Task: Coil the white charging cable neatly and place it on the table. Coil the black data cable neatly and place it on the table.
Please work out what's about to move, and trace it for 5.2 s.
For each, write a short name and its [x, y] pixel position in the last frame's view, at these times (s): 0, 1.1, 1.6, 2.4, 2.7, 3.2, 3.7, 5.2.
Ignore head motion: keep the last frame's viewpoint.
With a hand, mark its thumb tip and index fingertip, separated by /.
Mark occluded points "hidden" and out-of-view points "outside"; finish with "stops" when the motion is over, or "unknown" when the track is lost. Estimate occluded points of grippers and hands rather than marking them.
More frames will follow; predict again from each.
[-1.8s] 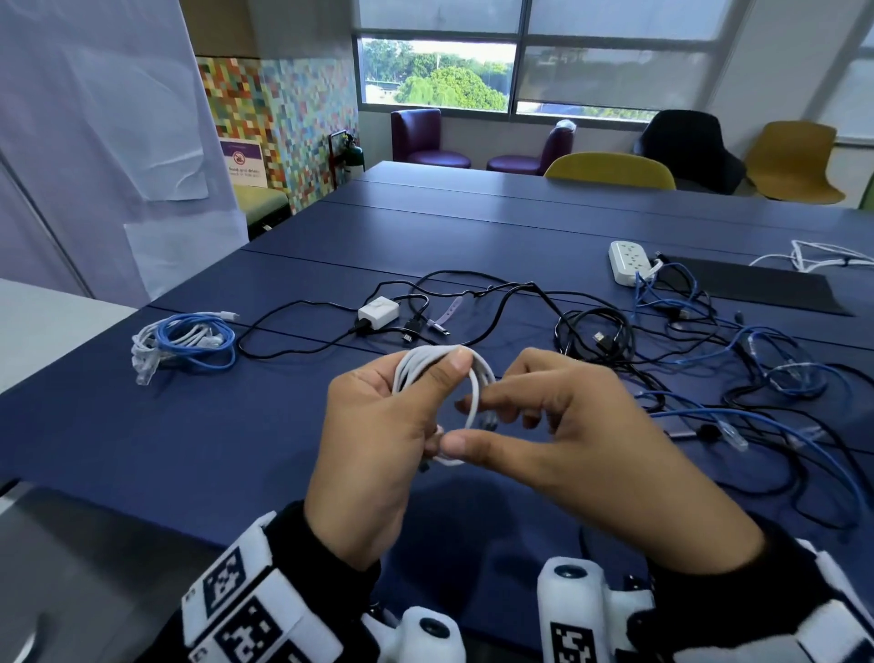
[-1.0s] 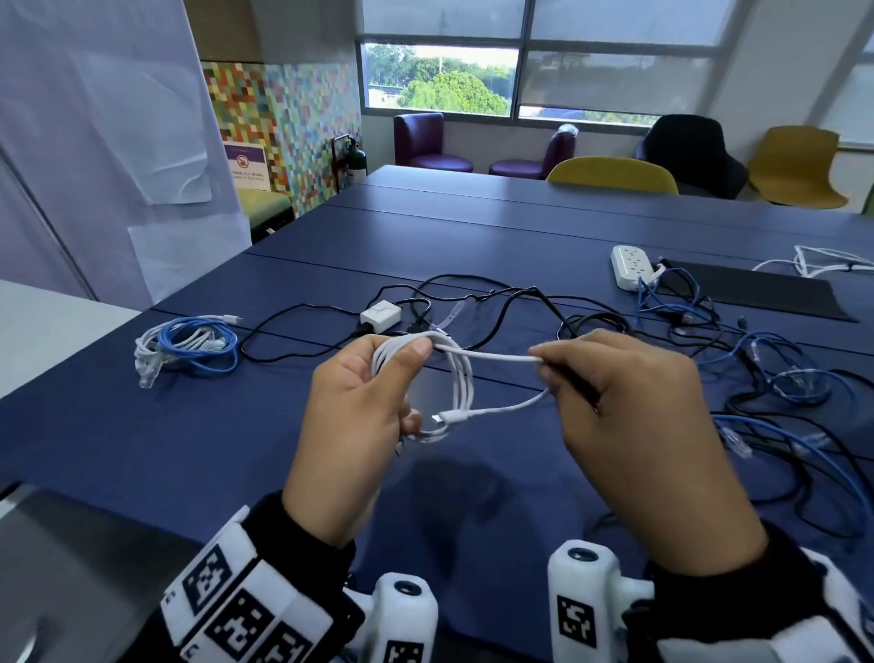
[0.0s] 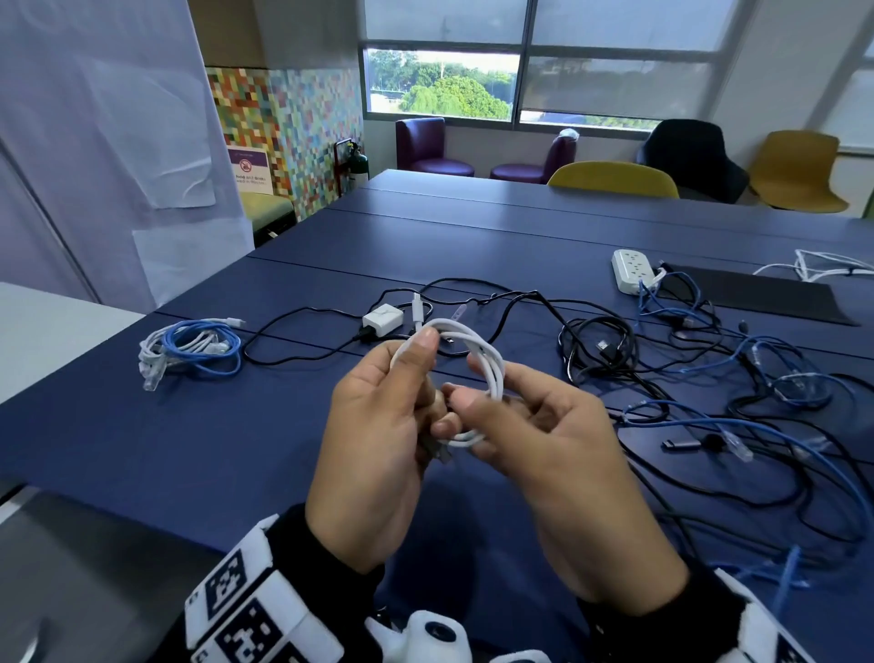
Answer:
white charging cable: [451, 376] [466, 361] [440, 363] [464, 360] [438, 355] [383, 334] [325, 338] [122, 342]
thick black data cable: [550, 306] [550, 306] [550, 306] [550, 306] [550, 306] [550, 306] [550, 306] [495, 316]
left hand: [429, 335]/[428, 373] [430, 363]/[450, 363] [403, 345]/[408, 334] [466, 395]/[472, 381] [436, 383]/[449, 375] [365, 354]/[405, 353] [310, 344]/[349, 361] [198, 376]/[177, 336]
right hand: [462, 395]/[451, 388] [493, 390]/[507, 365] [488, 426]/[501, 441] [484, 368]/[496, 367] [471, 365]/[481, 360] [433, 351]/[422, 329] [379, 362]/[357, 364] [499, 315]/[489, 320]

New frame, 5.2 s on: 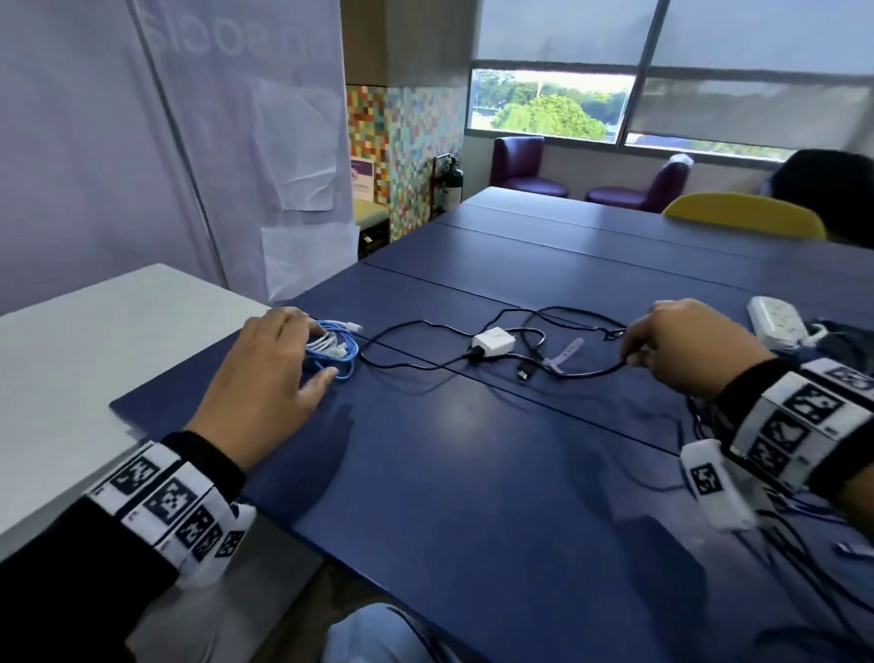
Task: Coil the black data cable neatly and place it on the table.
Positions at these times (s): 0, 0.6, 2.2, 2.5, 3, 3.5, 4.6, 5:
white charging cable: [280, 342] [286, 367] stops
thick black data cable: [628, 360] [760, 203] hidden outside outside [741, 408] [846, 337] [738, 412]
left hand: [329, 379]/[317, 338] [496, 421]/[491, 357] unknown
right hand: [631, 358]/[620, 362] [766, 190]/[746, 190] unknown

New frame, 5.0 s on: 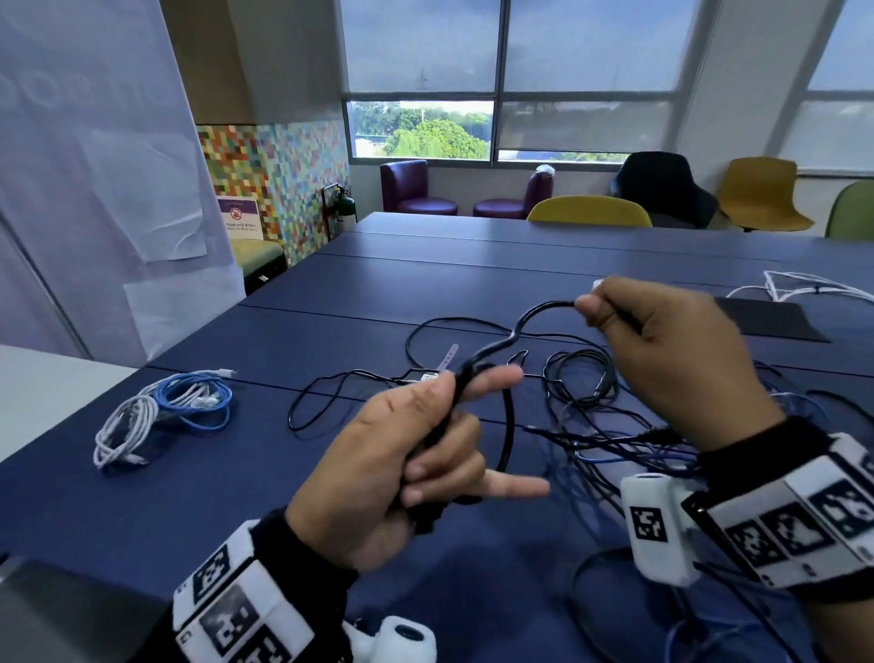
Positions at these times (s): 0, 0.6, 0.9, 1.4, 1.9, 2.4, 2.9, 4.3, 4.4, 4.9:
thick black data cable: [494, 383] [435, 377] [437, 371] [467, 359] [486, 410] [406, 338] [330, 311] [470, 406] [465, 409] [431, 414]
left hand: [460, 380]/[528, 388] [416, 318]/[440, 303] [451, 340]/[441, 279] [483, 368]/[463, 390] [464, 384]/[509, 386] [362, 319]/[400, 293] [267, 267]/[302, 254] [468, 395]/[471, 421] [466, 395]/[469, 423] [403, 365]/[430, 398]
right hand: [584, 297]/[608, 330] [492, 437]/[491, 426] [493, 431]/[463, 416] [527, 328]/[520, 325] [526, 312]/[519, 276] [517, 378]/[495, 367] [511, 390]/[474, 356] [512, 322]/[456, 323] [509, 335]/[454, 329] [494, 353]/[458, 343]

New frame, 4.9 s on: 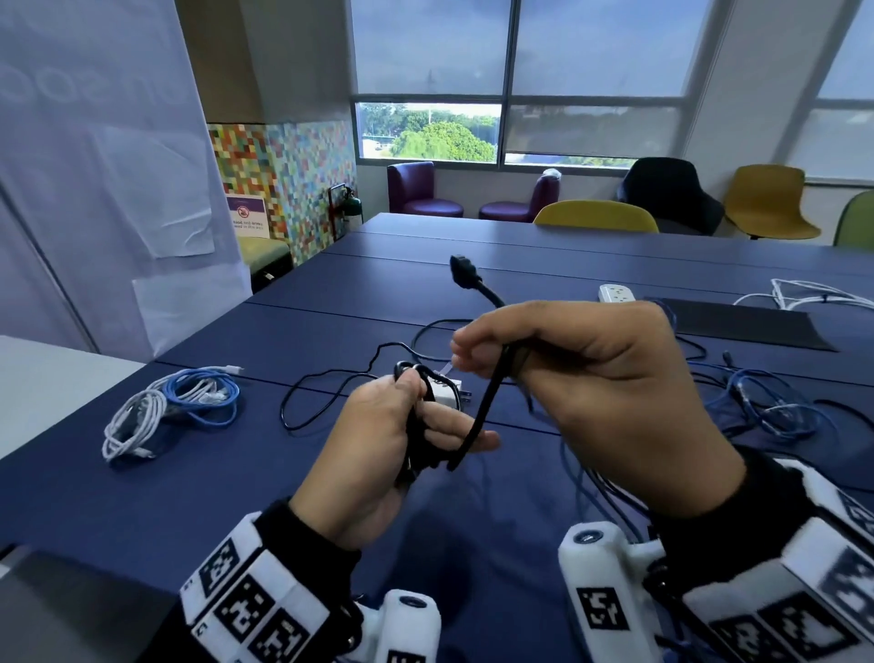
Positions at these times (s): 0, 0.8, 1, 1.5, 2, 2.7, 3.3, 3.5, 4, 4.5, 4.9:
thick black data cable: [440, 414] [429, 389] [446, 398] [457, 411] [456, 405] [428, 425] [358, 381] [361, 373] [379, 401] [483, 450] [503, 475]
left hand: [412, 365]/[438, 398] [375, 340]/[364, 386] [391, 343]/[379, 391] [412, 357]/[404, 400] [421, 356]/[417, 395] [384, 388]/[381, 418] [301, 352]/[290, 366] [295, 346]/[281, 365] [368, 346]/[379, 344] [488, 431]/[522, 438] [484, 426]/[502, 487]
right hand: [504, 355]/[469, 345] [538, 365]/[509, 362] [528, 396]/[504, 416] [471, 439]/[484, 361] [479, 403]/[459, 392] [702, 194]/[666, 207] [761, 317]/[715, 358] [584, 422]/[543, 419] [507, 491]/[486, 515] [549, 215]/[550, 224] [508, 267]/[508, 295]

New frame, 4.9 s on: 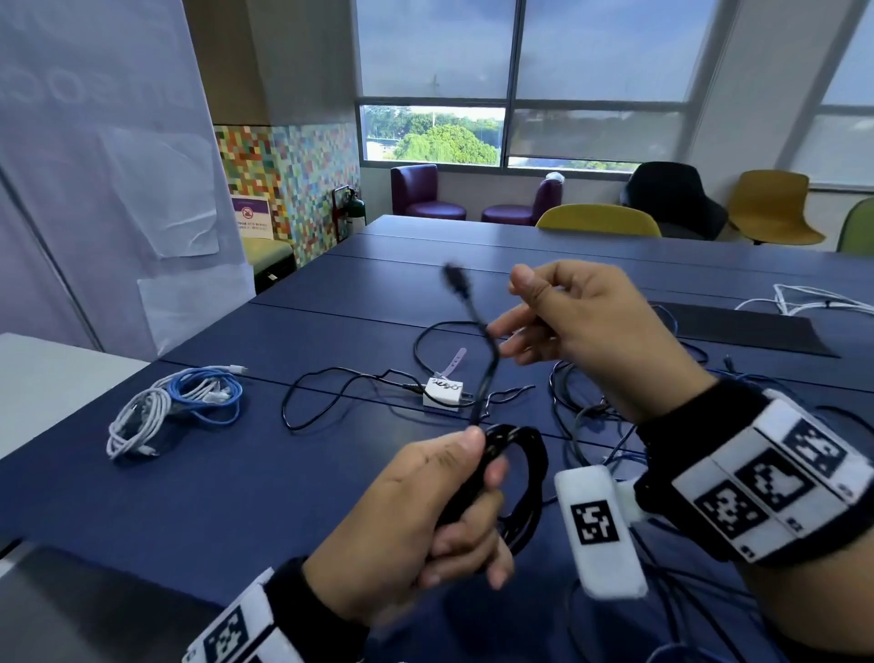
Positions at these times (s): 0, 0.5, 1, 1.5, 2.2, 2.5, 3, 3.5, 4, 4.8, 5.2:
thick black data cable: [503, 476] [486, 450] [483, 476] [485, 476] [472, 447] [446, 438] [459, 437] [480, 440] [493, 427] [481, 425] [445, 410]
left hand: [485, 427]/[501, 488] [452, 397]/[462, 444] [473, 418]/[461, 471] [448, 390]/[451, 447] [450, 389]/[459, 433] [424, 382]/[427, 419] [414, 375]/[421, 424] [436, 392]/[435, 446] [455, 433]/[462, 428] [441, 413]/[459, 409] [409, 402]/[414, 401]
right hand: [510, 270]/[509, 298] [497, 419]/[464, 349] [516, 436]/[499, 430] [475, 458]/[470, 416] [516, 392]/[491, 397] [565, 431]/[506, 413] [529, 441]/[510, 426] [492, 434]/[479, 444] [517, 434]/[520, 419] [513, 436]/[497, 404] [451, 452]/[456, 413]

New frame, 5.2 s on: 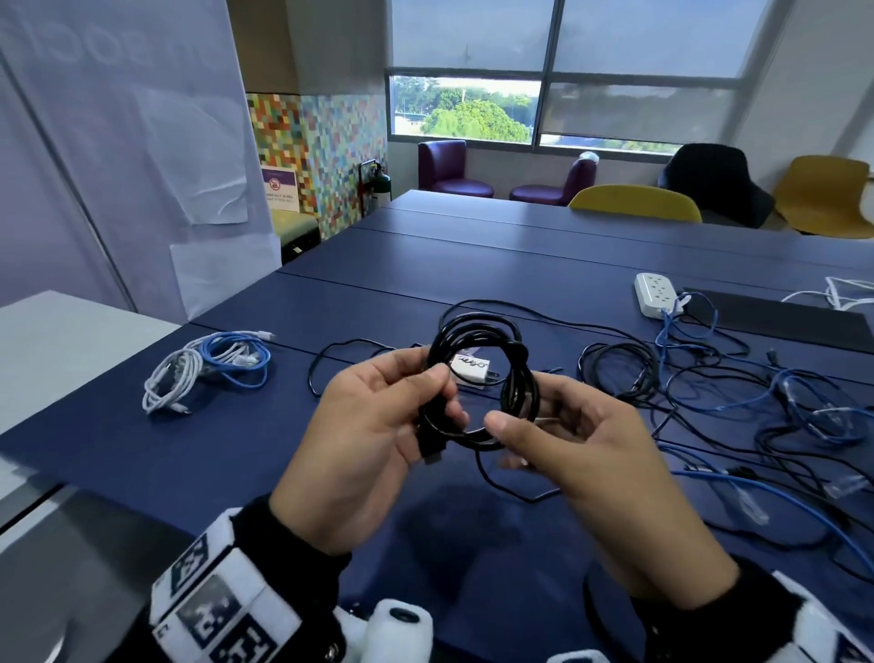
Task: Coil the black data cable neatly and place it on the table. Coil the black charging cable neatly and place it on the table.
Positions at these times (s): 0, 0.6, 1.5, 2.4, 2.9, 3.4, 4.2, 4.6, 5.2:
thick black data cable: [481, 383] [298, 356] [209, 372] stops
black charging cable with white adapter: [470, 368] [470, 368] [435, 360] [464, 364] [491, 358] [520, 356] [553, 332] [513, 385] [523, 392]
left hand: [445, 372]/[449, 372] [268, 363]/[269, 360] [211, 378]/[171, 380] [397, 281]/[377, 247] [439, 353]/[425, 360] [532, 255]/[507, 303] [592, 283]/[583, 303] [538, 294]/[538, 317] [493, 294]/[503, 262]
right hand: [486, 425]/[491, 387] [371, 360]/[402, 346] [442, 370]/[450, 354] [483, 256]/[479, 267] [666, 223]/[653, 232] [617, 295]/[617, 322] [611, 261]/[594, 254] [663, 217]/[653, 205] [541, 387]/[541, 402]

